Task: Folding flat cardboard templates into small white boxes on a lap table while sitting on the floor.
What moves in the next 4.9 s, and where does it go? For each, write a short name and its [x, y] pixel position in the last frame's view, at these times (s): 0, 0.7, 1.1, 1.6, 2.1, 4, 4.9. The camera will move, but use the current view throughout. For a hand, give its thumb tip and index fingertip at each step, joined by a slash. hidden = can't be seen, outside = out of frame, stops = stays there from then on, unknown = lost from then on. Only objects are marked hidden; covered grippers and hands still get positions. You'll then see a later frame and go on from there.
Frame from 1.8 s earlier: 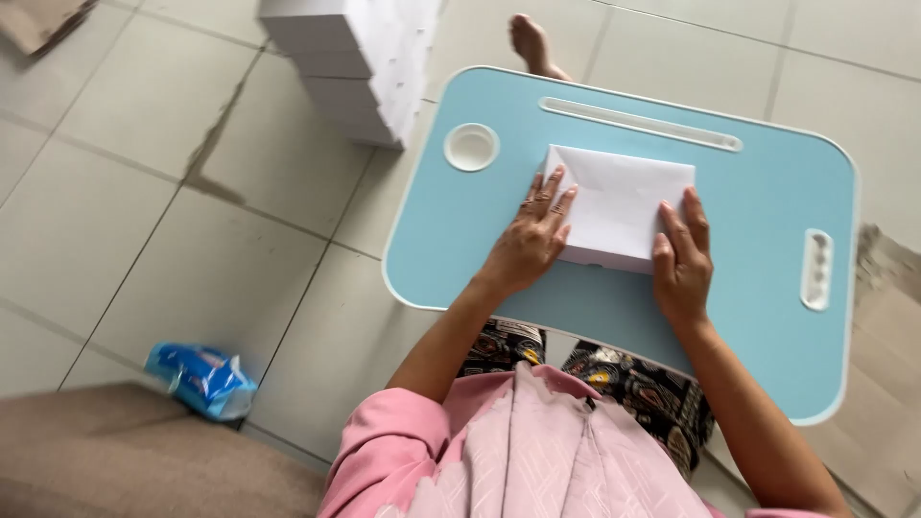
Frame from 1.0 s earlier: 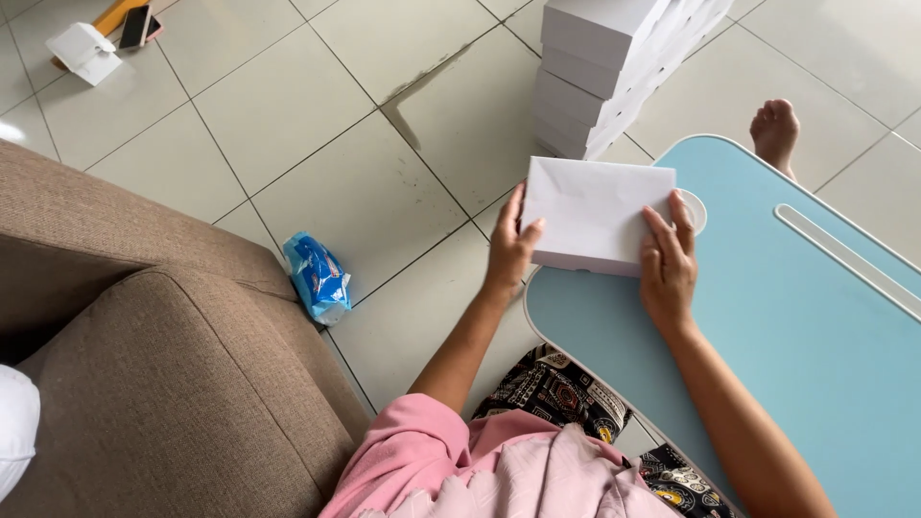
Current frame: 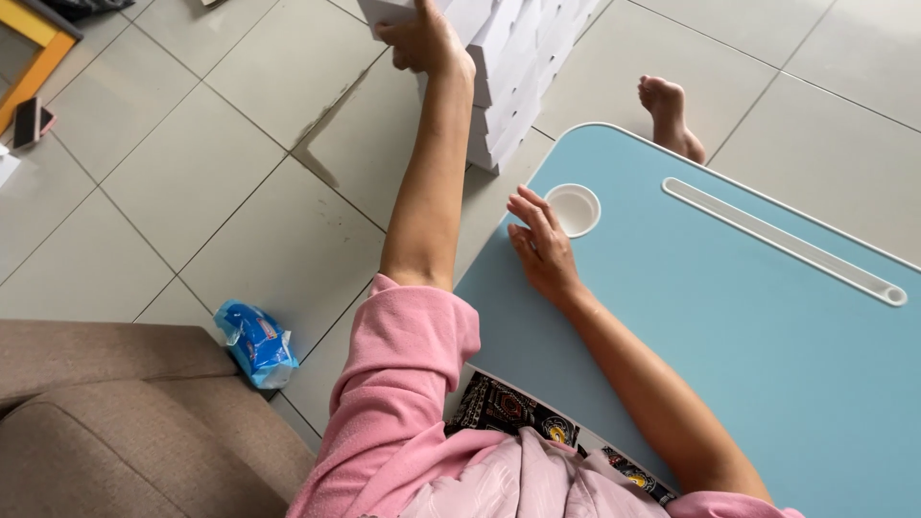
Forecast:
folded white box: [399, 11] outside stops
brown and white cardboard box template: outside outside outside outside outside [777, 289] [746, 298]
left hand: outside/[385, 17] [622, 243]/[639, 205] [770, 308]/[801, 271] [814, 333]/[847, 298] [819, 336]/[854, 302] outside/[525, 510] [594, 369]/[636, 346]
right hand: [510, 230]/[509, 201] [672, 236]/[676, 211] outside [846, 480]/[908, 515] outside [670, 391]/[715, 358] [704, 446]/[726, 413]

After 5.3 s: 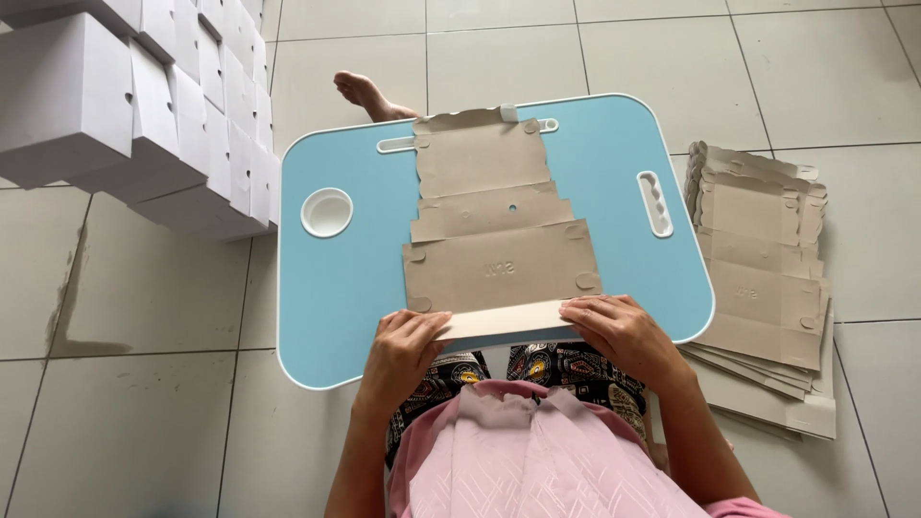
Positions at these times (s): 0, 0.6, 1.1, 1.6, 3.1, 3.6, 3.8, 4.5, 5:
brown and white cardboard box template: [492, 223] [497, 224] [498, 223] [504, 247] [491, 202] [487, 201] [486, 200] [491, 212] [492, 209]
left hand: [452, 339]/[453, 312] [478, 317]/[503, 288] [499, 343]/[493, 294] [453, 355]/[456, 322] [509, 246]/[512, 207] [508, 245]/[511, 206] [509, 246]/[512, 207] [507, 245]/[503, 199] [492, 195]/[475, 161]
right hand: [576, 324]/[561, 310] [528, 284]/[519, 264] [539, 353]/[553, 283] [593, 337]/[584, 321] [506, 136]/[516, 113] [529, 135]/[509, 122] [520, 140]/[501, 126] [508, 168]/[506, 159] [492, 172]/[493, 154]

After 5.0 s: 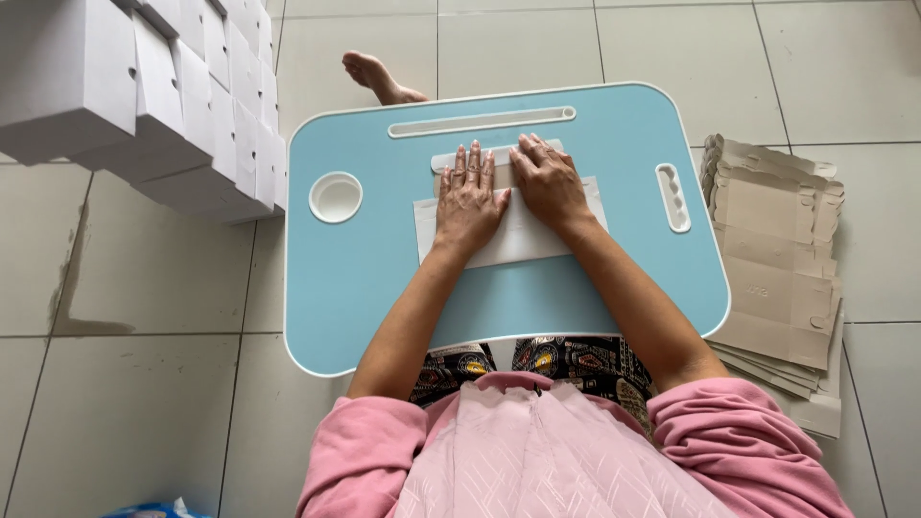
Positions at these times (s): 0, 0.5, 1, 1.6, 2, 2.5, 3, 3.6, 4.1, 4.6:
left hand: [507, 189]/[491, 153] [509, 186]/[491, 148] [499, 182]/[463, 145] [478, 177]/[462, 142] [485, 180]/[470, 143] [472, 176]/[453, 141] [474, 175]/[449, 141] [476, 180]/[452, 140] [483, 174]/[472, 132] [480, 216]/[469, 171]
right hand: [508, 166]/[510, 147] [513, 168]/[532, 141] [522, 162]/[548, 133] [489, 169]/[496, 138] [532, 161]/[549, 131] [534, 159]/[546, 130] [505, 168]/[517, 134] [471, 190]/[469, 151] [539, 191]/[548, 160] [541, 191]/[542, 162]

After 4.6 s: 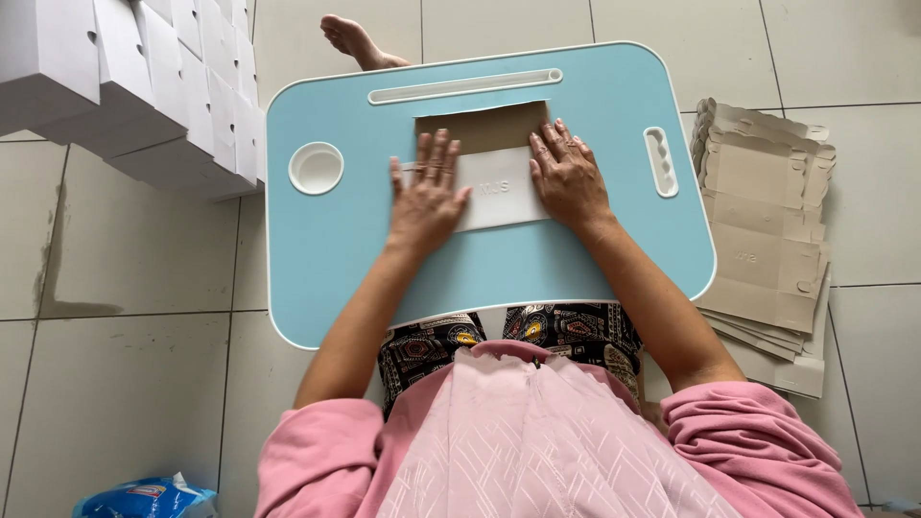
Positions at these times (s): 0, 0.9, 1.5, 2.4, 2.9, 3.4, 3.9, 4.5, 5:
brown and white cardboard box template: [489, 168] [495, 176] [499, 197] [496, 198] [507, 220] [510, 209] [493, 185] [480, 181] [476, 182]
left hand: [468, 190]/[455, 143] [448, 237]/[448, 243] [483, 287]/[489, 258] [412, 311]/[410, 295] [439, 317]/[451, 325] [478, 329]/[496, 310] [520, 327]/[529, 287] [511, 320]/[526, 283] [384, 277]/[388, 249]
right hand: [529, 163]/[530, 133] [563, 231]/[568, 233] [504, 304]/[513, 262] [608, 279]/[612, 274] [594, 285]/[590, 268] [543, 292]/[542, 285] [564, 256]/[562, 242] [569, 204]/[559, 179] [520, 226]/[509, 198]

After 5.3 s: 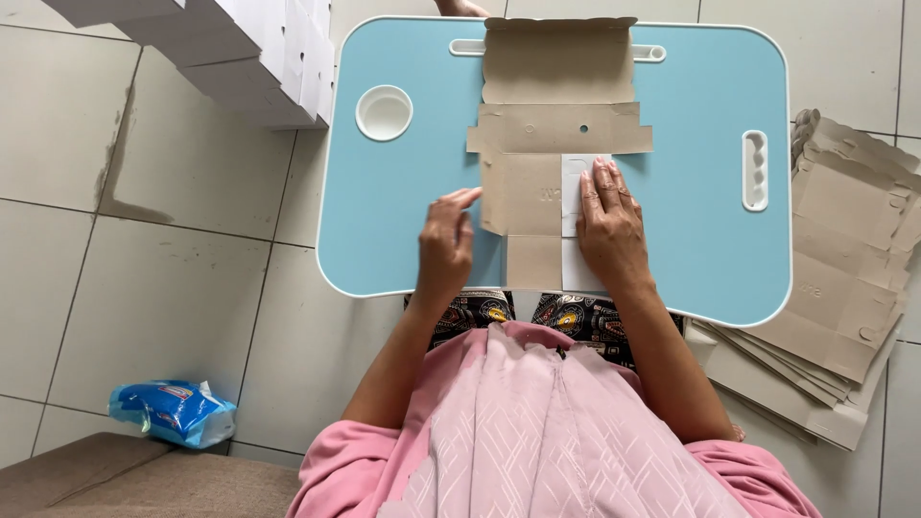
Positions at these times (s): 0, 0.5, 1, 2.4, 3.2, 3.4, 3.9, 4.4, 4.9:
brown and white cardboard box template: [555, 150] [558, 151] [559, 152] [557, 158] [564, 159] [564, 166] [560, 158] [564, 162] [561, 166]
left hand: [468, 219]/[483, 197] [567, 240]/[566, 197] [572, 239]/[567, 189] [581, 166]/[581, 123] [584, 173]/[582, 126] [586, 178]/[584, 130] [581, 172]/[580, 126] [588, 175]/[586, 126] [553, 123]/[555, 115]
right hand: [585, 205]/[581, 173] [646, 166]/[655, 127] [598, 132]/[588, 129] [643, 67]/[637, 37] [623, 34]/[631, 19] [624, 24]/[629, 29] [632, 20]/[633, 27] [610, 28]/[618, 37] [541, 72]/[575, 32]

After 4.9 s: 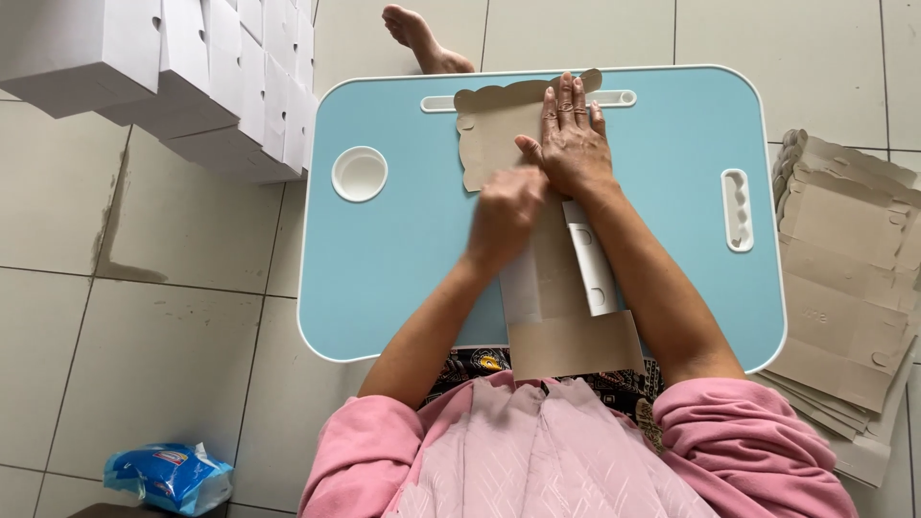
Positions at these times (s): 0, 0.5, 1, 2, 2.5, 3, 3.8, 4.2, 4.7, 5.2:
brown and white cardboard box template: [547, 220] [546, 219] [545, 217] [550, 207] [545, 208] [547, 214] [546, 223] [532, 210] stops
left hand: [533, 186]/[535, 177] [449, 151]/[447, 116] [487, 129]/[483, 97] [496, 294]/[485, 231] [552, 353]/[541, 295] [518, 321]/[518, 297] [506, 286]/[505, 257] [554, 314]/[554, 293] [544, 310]/[546, 288] [547, 317]/[558, 300]
right hand: [520, 131]/[552, 89] [521, 124]/[550, 86] [552, 99]/[591, 62] [660, 301]/[646, 233] [572, 347]/[579, 301] [590, 325]/[587, 305] [579, 287]/[591, 291] [576, 300]/[577, 284] [566, 299]/[573, 274] [562, 296]/[576, 269]

